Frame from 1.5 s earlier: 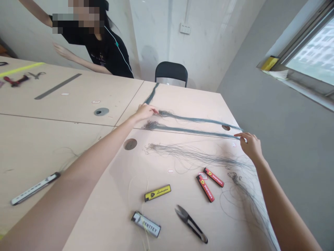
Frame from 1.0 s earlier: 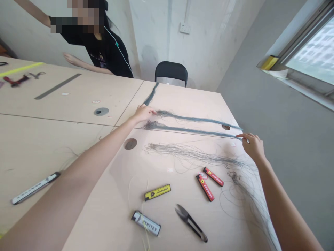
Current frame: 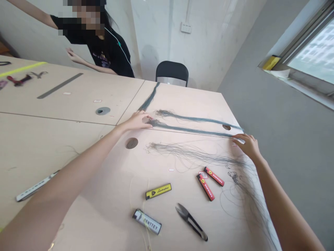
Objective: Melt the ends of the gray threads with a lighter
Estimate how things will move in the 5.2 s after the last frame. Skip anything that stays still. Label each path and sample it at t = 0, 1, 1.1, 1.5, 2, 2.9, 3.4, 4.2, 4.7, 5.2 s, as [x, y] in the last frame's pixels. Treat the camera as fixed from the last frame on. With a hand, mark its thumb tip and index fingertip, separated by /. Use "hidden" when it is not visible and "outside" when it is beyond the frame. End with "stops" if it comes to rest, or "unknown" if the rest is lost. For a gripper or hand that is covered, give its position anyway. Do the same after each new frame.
thin gray thread bundle: [201, 153] [194, 151] [194, 152] [203, 153] [204, 155] [192, 148] [193, 148] [198, 148] [196, 146] [194, 145]
left hand: [152, 126]/[154, 121] [161, 146]/[160, 148] [163, 147]/[163, 146] [169, 147]/[169, 146] [165, 146]/[164, 148] [162, 146]/[162, 148] [162, 146]/[162, 149] [159, 149]/[161, 145] [159, 141]/[158, 143] [158, 135]/[156, 137]
right hand: [233, 138]/[231, 138] [238, 154]/[236, 156] [234, 152]/[231, 151] [174, 154]/[177, 141] [175, 149]/[174, 151] [198, 147]/[198, 149] [221, 148]/[220, 151] [237, 158]/[234, 148] [242, 151]/[239, 152] [245, 162]/[243, 163]

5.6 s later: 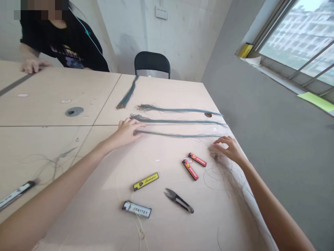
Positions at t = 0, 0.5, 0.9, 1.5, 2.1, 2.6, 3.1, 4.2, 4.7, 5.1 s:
left hand: [145, 133]/[146, 130] [180, 140]/[181, 142] [194, 139]/[193, 137] [190, 135]/[190, 133] [192, 134]/[190, 133] [188, 135]/[187, 133] [184, 125]/[180, 125] [189, 124]/[187, 123] [135, 140]/[135, 145] [130, 134]/[131, 140]
right hand: [214, 143]/[215, 144] [209, 135]/[209, 137] [200, 137]/[198, 137] [210, 130]/[201, 127] [226, 134]/[216, 134] [216, 127]/[207, 127] [219, 127]/[211, 125] [202, 126]/[194, 124] [233, 141]/[224, 143] [233, 138]/[224, 137]

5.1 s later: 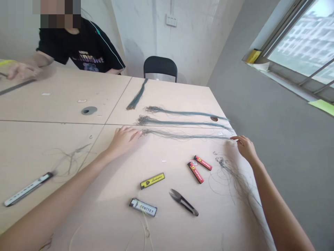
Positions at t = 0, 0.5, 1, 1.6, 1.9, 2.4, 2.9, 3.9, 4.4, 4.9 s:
left hand: [140, 133]/[140, 139] [140, 132]/[139, 136] [173, 138]/[172, 141] [185, 139]/[184, 140] [178, 138]/[178, 141] [161, 136]/[161, 138] [160, 136]/[161, 138] [200, 142]/[198, 140] [163, 132]/[160, 133] [145, 118]/[142, 120]
right hand: [240, 143]/[230, 141] [242, 144]/[233, 142] [233, 142]/[225, 141] [213, 139]/[204, 139] [202, 140]/[193, 138] [171, 130]/[163, 128] [175, 130]/[166, 130] [215, 132]/[207, 133] [229, 147]/[217, 147] [241, 174]/[227, 169]

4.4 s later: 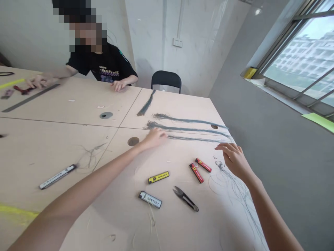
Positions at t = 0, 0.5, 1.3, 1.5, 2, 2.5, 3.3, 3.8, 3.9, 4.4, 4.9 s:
white lighter: [150, 199] [150, 199] [150, 199] [150, 199] [150, 199] [157, 200] [176, 184] [182, 185] [182, 187] [177, 197] [179, 198]
left hand: [168, 137]/[165, 137] [153, 124]/[150, 125] [139, 115]/[140, 125] [119, 129]/[122, 138] [52, 212]/[57, 214] [55, 212]/[54, 217] [115, 209]/[121, 209] [152, 209]/[151, 214] [147, 210]/[147, 216] [152, 218]/[154, 221] [150, 222]/[150, 225]
right hand: [226, 151]/[215, 151] [236, 173]/[224, 169] [231, 179]/[221, 174] [213, 184]/[205, 181] [157, 202]/[156, 197] [159, 203]/[160, 197] [176, 188]/[177, 179] [177, 188]/[178, 187] [177, 190]/[180, 187] [172, 198]/[173, 197] [177, 193]/[176, 199]

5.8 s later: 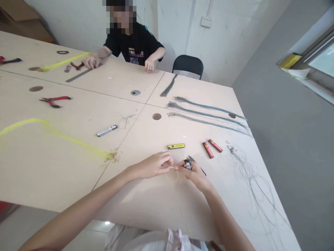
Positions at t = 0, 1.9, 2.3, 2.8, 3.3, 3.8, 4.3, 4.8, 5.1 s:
white lighter: [188, 165] [221, 151] [209, 126] [205, 114] [206, 114] [200, 116] [200, 114] [200, 117] [194, 117]
single yellow thread: [173, 173] hidden [185, 123] [184, 114] [186, 113] [185, 115] [186, 110] [186, 113] [184, 113]
left hand: [171, 167]/[168, 170] [147, 96]/[146, 104] [183, 121]/[180, 128] [178, 109]/[179, 115] [183, 110]/[183, 117] [181, 113]/[184, 117] [178, 108]/[182, 109] [179, 112]/[182, 117] [178, 110]/[182, 113]
right hand: [175, 166]/[177, 172] [211, 150]/[209, 156] [189, 121]/[189, 130] [187, 112]/[188, 122] [189, 111]/[188, 117] [188, 113]/[188, 121] [188, 111]/[190, 119] [187, 111]/[192, 122] [187, 110]/[180, 109]

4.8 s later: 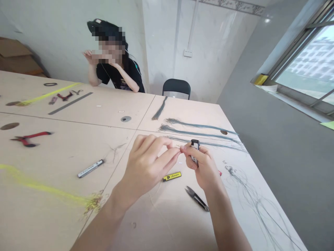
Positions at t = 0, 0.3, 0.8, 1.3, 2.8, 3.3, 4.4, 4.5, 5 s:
white lighter: [195, 151] [189, 152] [262, 156] [253, 157] [249, 175] [234, 164] [240, 157] [240, 156] [245, 158]
single yellow thread: [180, 149] [177, 149] [200, 140] hidden hidden hidden hidden hidden hidden
left hand: [172, 150]/[177, 154] [172, 148]/[175, 151] [152, 131]/[154, 134] [163, 146]/[159, 147] [160, 145]/[157, 146] [159, 145]/[159, 147] [159, 145]/[158, 145] [161, 145]/[161, 145] [161, 147]/[161, 148]
right hand: [181, 146]/[187, 156] [180, 147]/[173, 142] [250, 151]/[252, 152] [247, 158]/[246, 157] [240, 171]/[237, 172] [228, 163]/[227, 164] [235, 155]/[236, 157] [234, 154]/[234, 156] [238, 156]/[238, 157]

